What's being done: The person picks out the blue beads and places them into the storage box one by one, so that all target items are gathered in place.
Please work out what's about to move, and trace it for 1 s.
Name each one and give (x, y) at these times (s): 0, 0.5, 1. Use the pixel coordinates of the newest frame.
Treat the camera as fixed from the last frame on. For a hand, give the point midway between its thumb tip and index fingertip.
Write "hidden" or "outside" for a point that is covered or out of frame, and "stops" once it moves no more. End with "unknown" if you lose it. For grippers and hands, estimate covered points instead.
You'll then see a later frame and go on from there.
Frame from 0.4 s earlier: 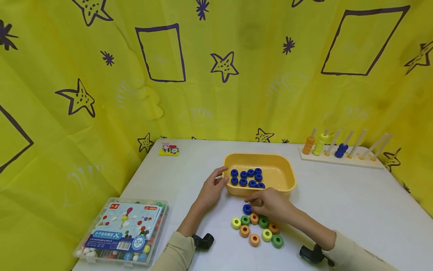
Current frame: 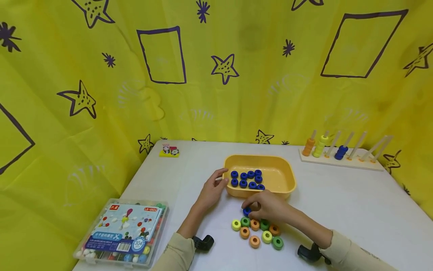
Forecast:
blue wooden bead: (247, 211) (249, 182) (249, 175)
right hand: (248, 213) (253, 186) (253, 176)

